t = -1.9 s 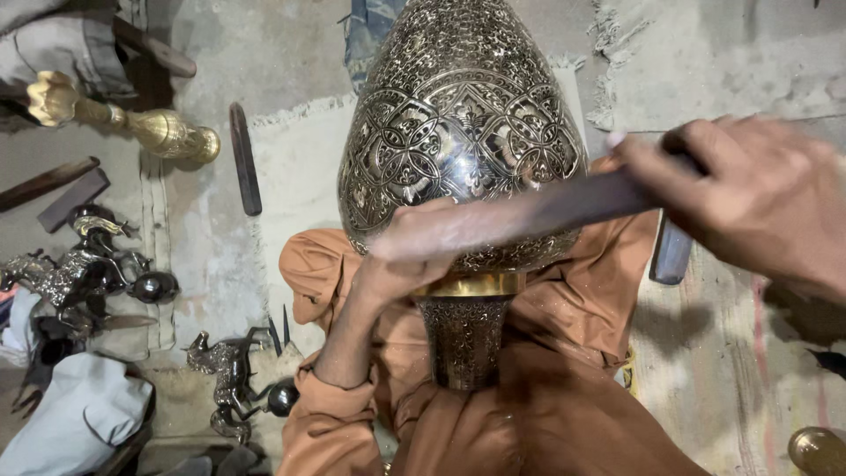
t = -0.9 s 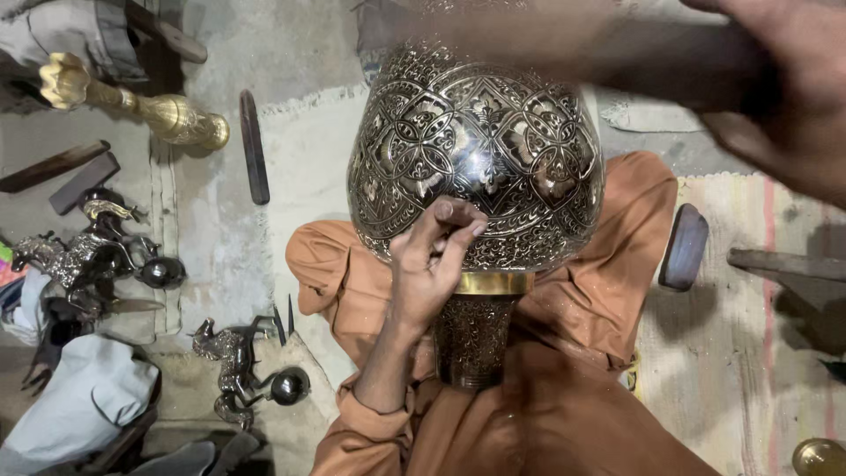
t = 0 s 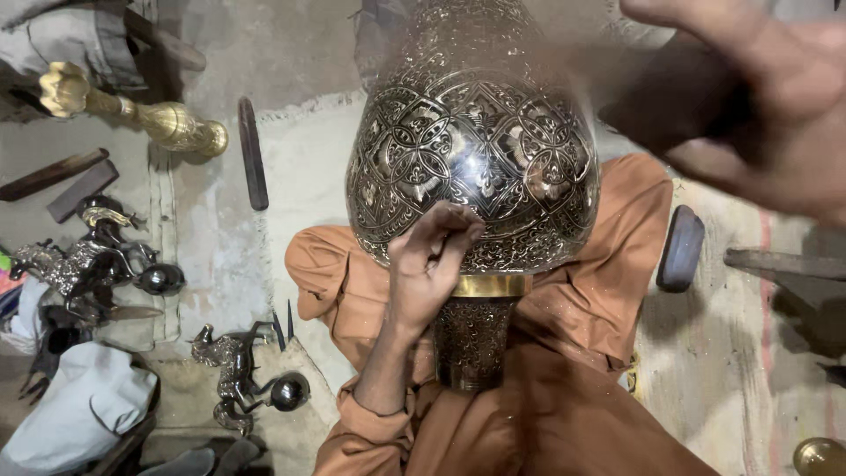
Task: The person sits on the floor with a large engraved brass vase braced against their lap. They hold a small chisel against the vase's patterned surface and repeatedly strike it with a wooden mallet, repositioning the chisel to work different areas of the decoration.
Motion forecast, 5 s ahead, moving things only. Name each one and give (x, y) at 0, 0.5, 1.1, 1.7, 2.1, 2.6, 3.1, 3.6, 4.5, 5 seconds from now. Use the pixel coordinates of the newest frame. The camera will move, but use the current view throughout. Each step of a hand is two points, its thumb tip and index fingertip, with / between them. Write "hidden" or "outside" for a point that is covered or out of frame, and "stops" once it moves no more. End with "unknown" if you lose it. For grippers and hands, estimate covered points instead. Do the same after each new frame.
long dark wooden mallet stick: (595, 86) (527, 165) (530, 163) (540, 194) (568, 195) (575, 134) (534, 142) (545, 96) (527, 145) (536, 139)
left hand: (469, 227)/(465, 223) (471, 232)/(474, 221) (469, 235)/(477, 226) (471, 240)/(484, 226) (469, 243)/(480, 233) (474, 222)/(473, 204) (464, 222)/(467, 203) (464, 217)/(469, 207) (471, 226)/(474, 216) (466, 225)/(471, 217)
right hand: (628, 140)/(600, 52) (655, 123)/(598, 101) (628, 154)/(586, 106) (657, 155)/(607, 135) (684, 177)/(637, 136) (679, 147)/(637, 100) (673, 101)/(610, 72) (649, 95)/(617, 49) (660, 117)/(606, 87) (673, 115)/(609, 90)

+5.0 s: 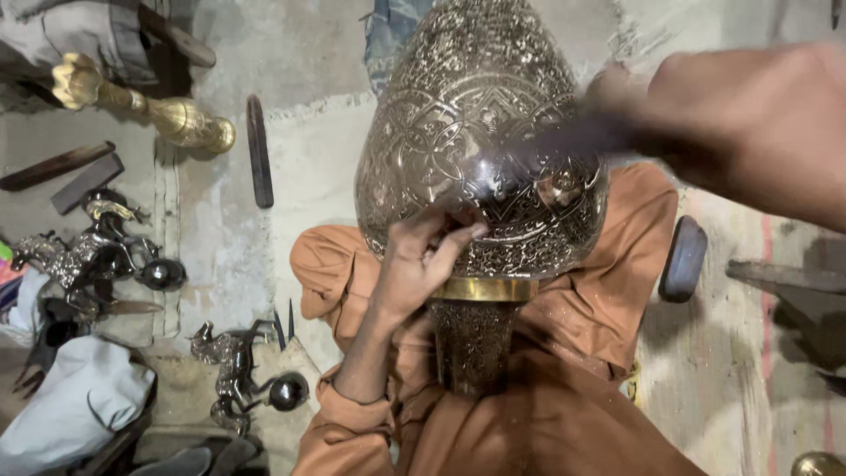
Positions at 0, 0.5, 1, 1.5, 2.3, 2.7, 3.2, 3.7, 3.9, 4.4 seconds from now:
long dark wooden mallet stick: (542, 145) (530, 166) (618, 69) (564, 165) (571, 148) (566, 87) (604, 35) (521, 146) (700, 31) (526, 135)
small wooden-handled chisel: (463, 214) (467, 220) (474, 213) (480, 210) (460, 203) (456, 200) (456, 203) stops
left hand: (470, 229)/(475, 222) (470, 234)/(480, 215) (459, 230)/(476, 204) (461, 232)/(479, 209) (468, 222)/(472, 193) (464, 220)/(471, 208) (464, 224)/(471, 213) stops
right hand: (678, 126)/(616, 100) (649, 144)/(590, 103) (636, 158)/(653, 71) (657, 169)/(643, 113) (684, 153)/(638, 111) (642, 124)/(606, 91) (625, 116)/(603, 50) (666, 114)/(600, 86) (634, 96)/(655, 49) (673, 100)/(618, 83)

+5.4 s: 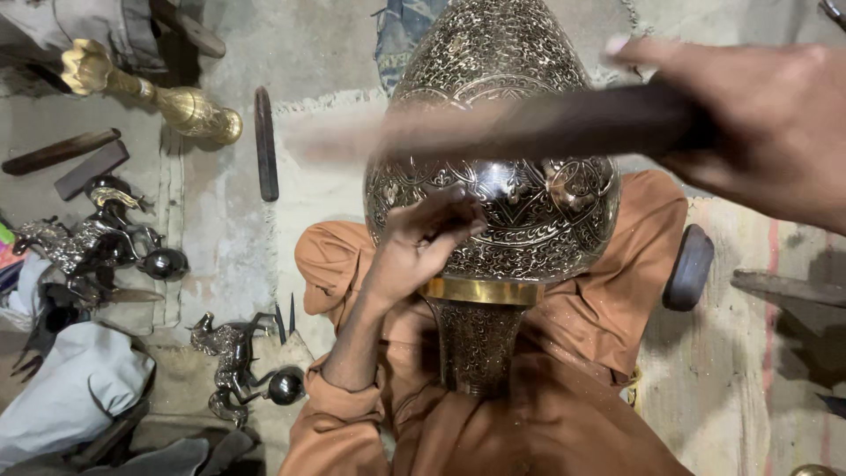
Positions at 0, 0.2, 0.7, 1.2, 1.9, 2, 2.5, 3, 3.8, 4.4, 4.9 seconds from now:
long dark wooden mallet stick: (516, 128) (516, 155) (530, 177) (630, 139) (737, 125) (777, 115) (668, 97) (606, 56) (544, 157) (538, 159) (708, 27)
small wooden-handled chisel: (465, 206) (467, 209) (471, 223) (315, 195) (330, 233) (378, 223) (467, 204) (468, 202) (464, 216) (460, 216) (456, 207)
left hand: (466, 228)/(471, 200) (470, 227)/(484, 216) (462, 237)/(480, 216) (345, 200)/(327, 183) (350, 240)/(336, 221) (403, 240)/(388, 216) (479, 226)/(476, 178) (478, 227)/(479, 180) (480, 231)/(477, 213) (470, 227)/(471, 197) (467, 228)/(465, 190)
right hand: (646, 146)/(624, 73) (643, 138)/(596, 83) (643, 149)/(612, 109) (665, 214)/(679, 156) (723, 221)/(737, 187) (729, 220)/(752, 186) (743, 177)/(752, 115) (723, 151)/(716, 89) (687, 131)/(641, 103) (655, 119)/(645, 108) (680, 131)/(644, 85)

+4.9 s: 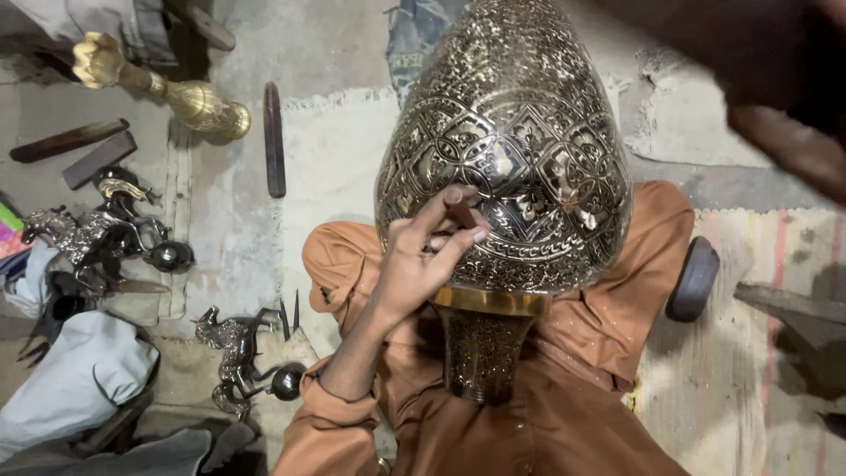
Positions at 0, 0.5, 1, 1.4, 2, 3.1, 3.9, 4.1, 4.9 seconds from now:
long dark wooden mallet stick: (727, 40) (542, 164) (530, 181) (539, 178) (558, 193) (658, 52) (546, 137) (756, 23) (542, 150)
small wooden-handled chisel: (463, 210) (468, 219) (469, 222) (474, 222) (481, 228) (463, 191) (467, 201) (460, 190) (465, 206)
left hand: (474, 231)/(473, 193) (477, 233)/(480, 207) (473, 231)/(484, 213) (479, 236)/(483, 216) (468, 237)/(481, 222) (468, 216)/(476, 186) (479, 220)/(485, 207) (475, 219)/(476, 200) (478, 225)/(481, 216)
right hand: (693, 143)/(659, 96) (697, 145)/(643, 113) (657, 166)/(602, 134) (665, 175)/(619, 131) (689, 213)/(639, 167) (701, 140)/(646, 97) (698, 123)/(621, 82) (682, 120)/(654, 36) (674, 141)/(616, 102)

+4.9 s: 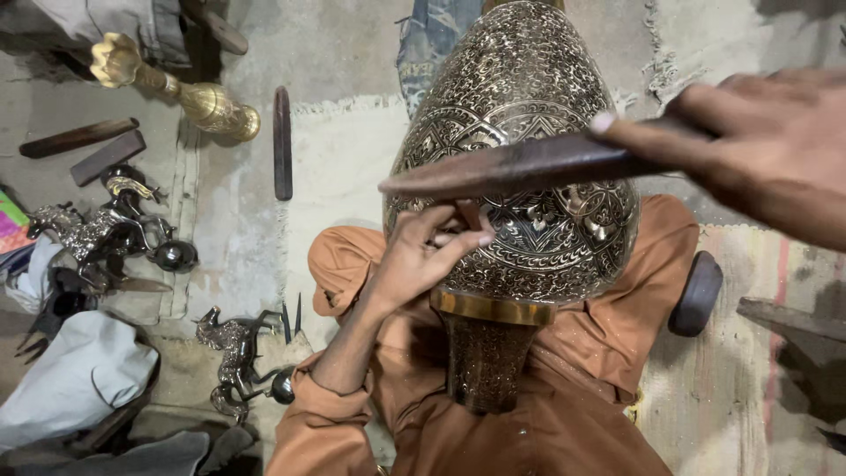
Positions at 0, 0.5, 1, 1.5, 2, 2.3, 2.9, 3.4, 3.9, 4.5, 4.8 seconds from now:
long dark wooden mallet stick: (549, 161) (705, 54) (551, 130) (647, 77) (599, 103) (647, 90) (642, 122) (581, 190) (630, 123) (647, 75) (575, 139)
small wooden-handled chisel: (471, 214) (468, 206) (469, 203) (472, 209) (475, 207) (479, 208) (488, 209) (496, 217) (465, 182) (489, 188) (488, 190)
left hand: (483, 233)/(486, 225) (478, 233)/(483, 217) (481, 230)/(487, 214) (480, 234)/(487, 215) (482, 230)/(489, 221) (481, 229)/(488, 222) (486, 230)/(500, 214) (491, 232)/(510, 200) (474, 207)/(478, 166) (491, 218)/(503, 195) (489, 219)/(498, 190)
right hand: (679, 157)/(623, 117) (664, 123)/(672, 36) (693, 143)/(654, 104) (664, 162)/(614, 111) (701, 139)/(735, 32) (654, 181)/(668, 97) (672, 203)/(678, 134) (674, 223)/(682, 161) (715, 193)/(729, 116) (731, 163)/(728, 108) (716, 155)/(709, 122)

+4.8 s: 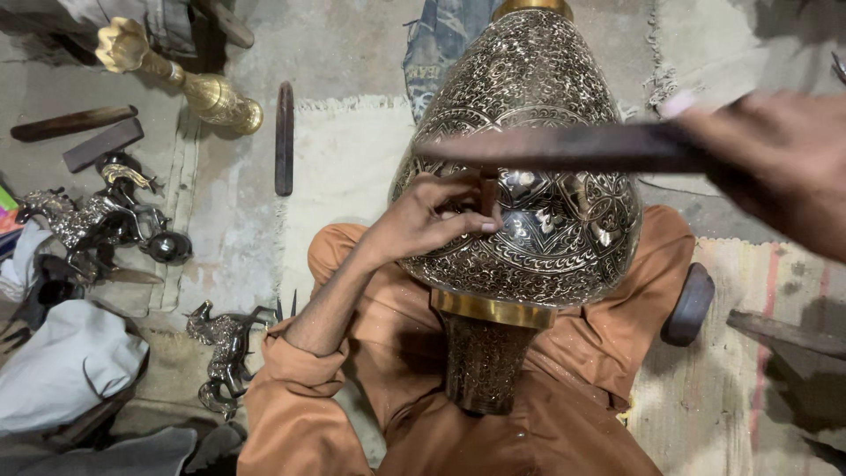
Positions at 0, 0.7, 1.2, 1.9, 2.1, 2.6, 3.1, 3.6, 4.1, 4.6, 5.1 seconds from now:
long dark wooden mallet stick: (575, 148) (747, 74) (577, 170) (752, 77) (660, 119) (578, 145) (650, 106) (739, 155) (807, 262) (720, 292) (694, 299)
small wooden-handled chisel: (489, 194) (484, 195) (487, 201) (494, 186) (494, 185) (499, 191) (501, 194) (304, 195) (287, 192) (582, 240) (572, 262)
left hand: (489, 222)/(499, 194) (486, 222)/(501, 179) (488, 223)/(496, 213) (496, 215)/(513, 168) (495, 220)/(505, 190) (495, 221)/(508, 193) (492, 223)/(514, 186) (328, 199)/(308, 187) (311, 199)/(298, 189) (576, 272)/(614, 236) (543, 284)/(588, 267)
right hand: (711, 170)/(706, 137) (703, 146)/(752, 63) (692, 206)/(662, 139) (674, 143)/(722, 57) (639, 177)/(649, 71) (669, 178)/(667, 114) (664, 199)/(682, 125) (688, 251)/(701, 251) (672, 302)/(694, 296) (633, 335)/(654, 332) (656, 336)/(711, 330)

